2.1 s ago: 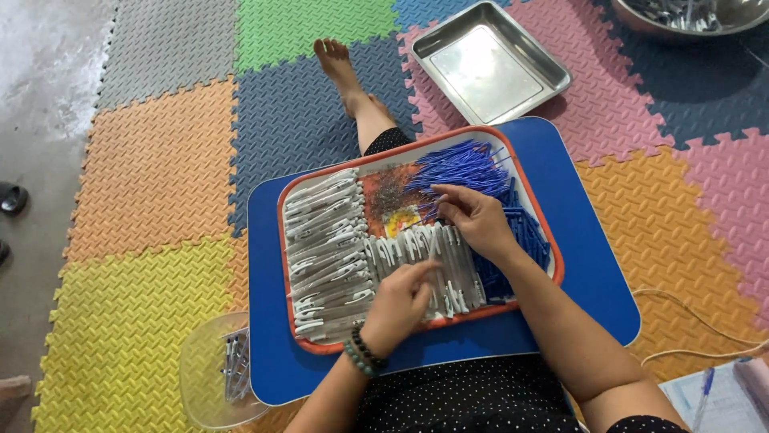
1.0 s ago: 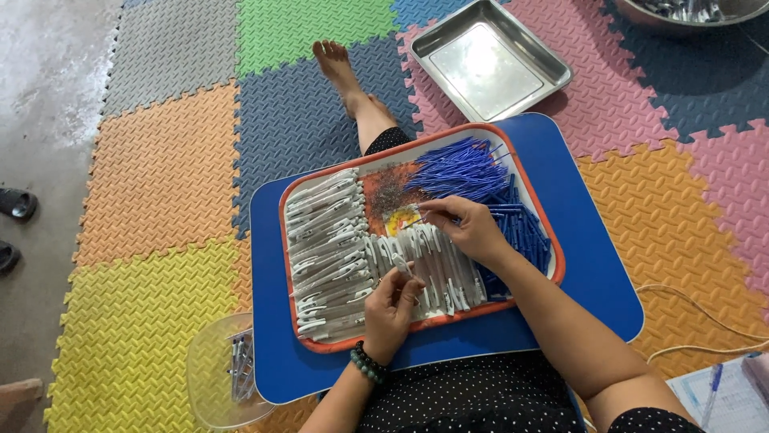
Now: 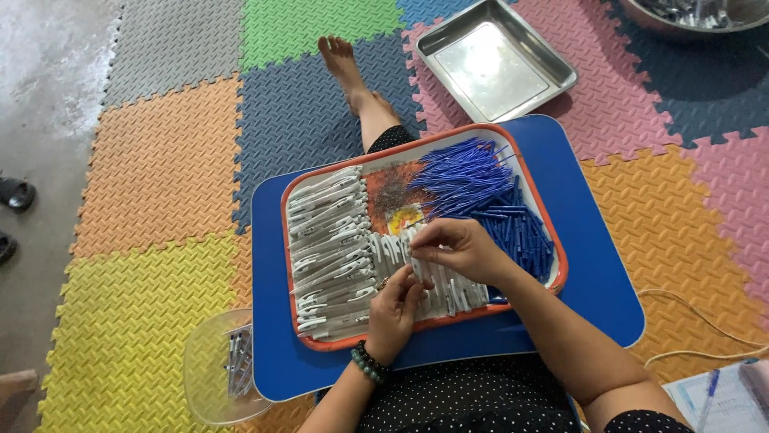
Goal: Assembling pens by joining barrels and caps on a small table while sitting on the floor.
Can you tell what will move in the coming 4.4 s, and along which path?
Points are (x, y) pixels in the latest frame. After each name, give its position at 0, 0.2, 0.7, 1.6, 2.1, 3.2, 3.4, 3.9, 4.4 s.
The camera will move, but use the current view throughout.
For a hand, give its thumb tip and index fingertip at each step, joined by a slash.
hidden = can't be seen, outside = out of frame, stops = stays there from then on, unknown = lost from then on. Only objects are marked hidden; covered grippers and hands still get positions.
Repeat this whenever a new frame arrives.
right hand: (418, 257)/(413, 247) (421, 260)/(417, 251) (457, 193)/(452, 187) (470, 205)/(456, 203) (455, 192)/(441, 195) (441, 229)/(436, 201) (433, 236)/(429, 215) (429, 240)/(423, 222) (432, 240)/(429, 231)

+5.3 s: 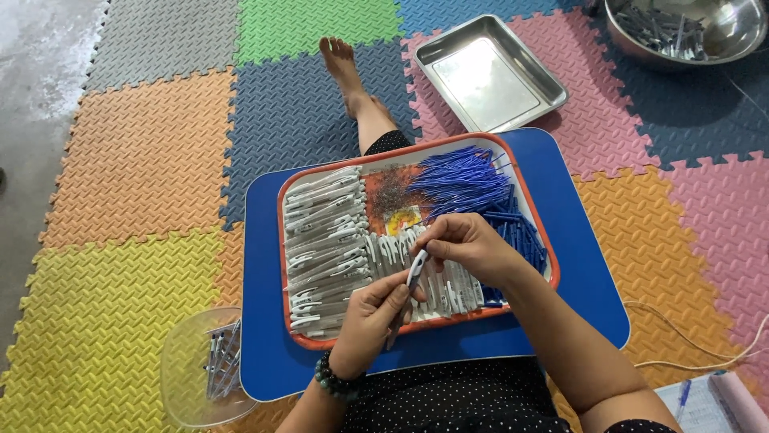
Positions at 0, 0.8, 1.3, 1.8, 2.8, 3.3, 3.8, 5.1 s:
pen barrel with white clip: (411, 281) (228, 283) hidden hidden hidden hidden hidden hidden
left hand: (405, 293)/(418, 273) (243, 295)/(237, 274) (250, 305)/(242, 296) (400, 326)/(399, 323) (396, 327)/(391, 321) (390, 334)/(390, 327) (414, 280)/(403, 256) (415, 299)/(411, 283)
right hand: (428, 248)/(423, 247) (431, 213)/(427, 209) (421, 228)/(434, 226) (439, 239)/(433, 231) (435, 254)/(434, 247) (436, 253)/(436, 245) (437, 255)/(436, 246) (411, 298)/(407, 289)

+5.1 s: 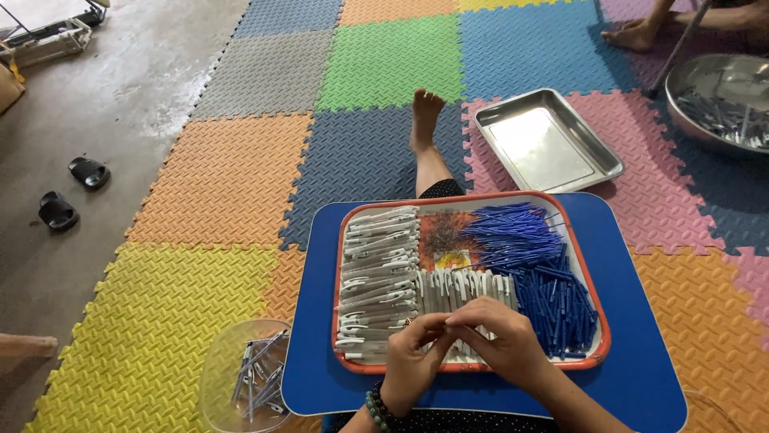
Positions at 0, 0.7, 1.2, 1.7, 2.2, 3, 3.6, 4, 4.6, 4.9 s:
left hand: (457, 336)/(454, 319) (451, 347)/(447, 329) (453, 348)/(452, 327) (457, 348)/(457, 325) (434, 324)/(429, 295) (446, 337)/(446, 307) (446, 340)/(442, 296) (434, 328)/(431, 297) (448, 350)/(455, 323) (452, 353)/(460, 326)
right hand: (453, 334)/(450, 324) (453, 338)/(457, 332) (460, 337)/(460, 330) (467, 329)/(465, 321) (519, 253)/(521, 248) (523, 279)/(517, 272) (520, 275)/(526, 275) (514, 280)/(517, 281) (510, 268)/(508, 265) (492, 288)/(490, 271)

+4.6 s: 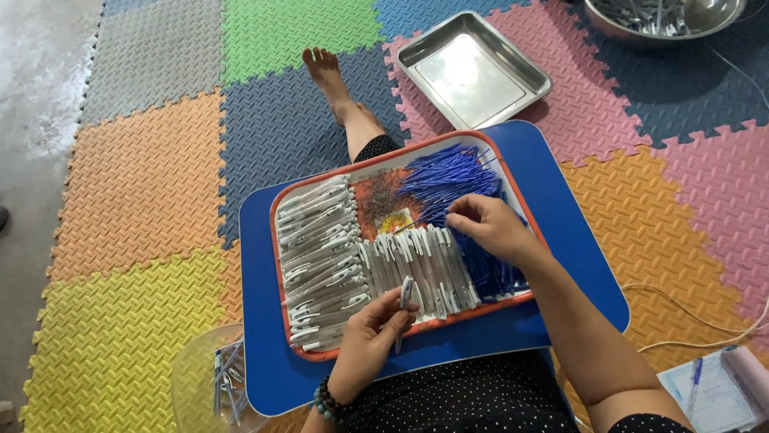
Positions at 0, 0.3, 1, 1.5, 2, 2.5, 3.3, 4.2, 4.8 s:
left hand: (405, 317)/(407, 288) (408, 319)/(412, 290) (406, 318)/(411, 291) (404, 318)/(409, 295) (401, 321)/(412, 304) (407, 322)/(411, 301) (410, 325)/(414, 306) (209, 357)/(196, 348) (395, 300)/(394, 281)
right hand: (451, 221)/(450, 218) (431, 248)/(426, 231) (425, 255)/(426, 249) (427, 261)/(425, 259) (427, 275)/(422, 269) (420, 272)/(423, 272) (414, 266)/(433, 281) (396, 217)/(401, 209) (431, 228)/(432, 219)

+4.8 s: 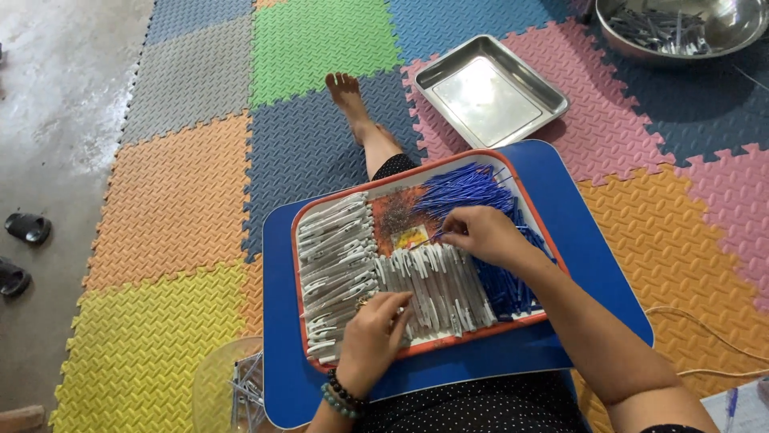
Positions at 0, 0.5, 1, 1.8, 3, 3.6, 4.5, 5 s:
pen barrel with white clip: hidden hidden hidden hidden (418, 296) (405, 303) (401, 288) (410, 291)
thin blue ink refill: hidden hidden hidden hidden hidden hidden (469, 219) (447, 246)
left hand: (410, 313)/(410, 294) (415, 315)/(414, 298) (411, 321)/(411, 305) (429, 322)/(430, 291) (419, 329)/(417, 296) (408, 324)/(408, 300) (402, 311)/(400, 284) (408, 315)/(408, 291)
right hand: (446, 242)/(448, 233) (452, 256)/(453, 239) (459, 255)/(458, 249) (457, 261)/(454, 257) (425, 280)/(430, 274) (452, 262)/(443, 245) (492, 207)/(488, 200) (484, 222)/(481, 215)

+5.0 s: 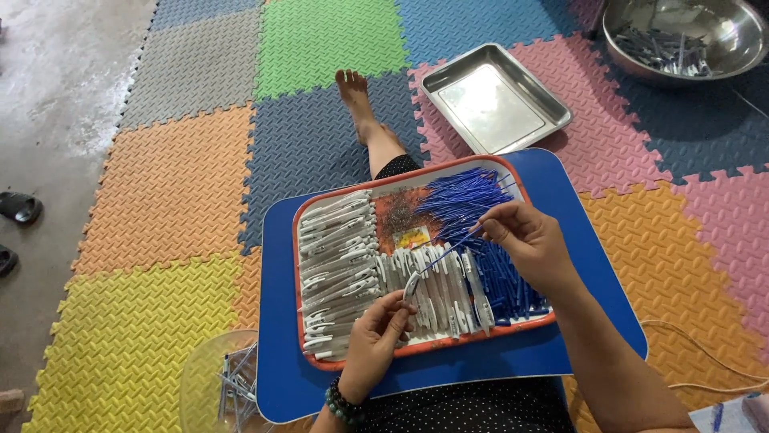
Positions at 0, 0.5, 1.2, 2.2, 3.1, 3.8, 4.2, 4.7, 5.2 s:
pen barrel with white clip: (408, 293) (426, 300) (406, 295) (410, 297) (415, 298) (423, 302) (417, 296) (416, 297) (294, 291)
thin blue ink refill: (448, 250) (446, 275) hidden hidden hidden hidden hidden hidden hidden
dark blue pen cap: hidden hidden hidden (434, 253) (430, 259) (437, 280) (433, 271) hidden hidden
left hand: (406, 317)/(406, 293) (420, 322)/(425, 299) (405, 319)/(404, 294) (407, 319)/(408, 296) (411, 324)/(416, 299) (415, 329)/(420, 310) (409, 325)/(415, 307) (409, 323)/(413, 308) (301, 315)/(297, 296)
right hand: (486, 228)/(483, 221) (458, 267)/(444, 258) (464, 240)/(463, 234) (439, 279)/(427, 234) (430, 277)/(426, 248) (436, 277)/(437, 267) (440, 261)/(431, 267) (431, 270)/(432, 279) (451, 223)/(449, 216)

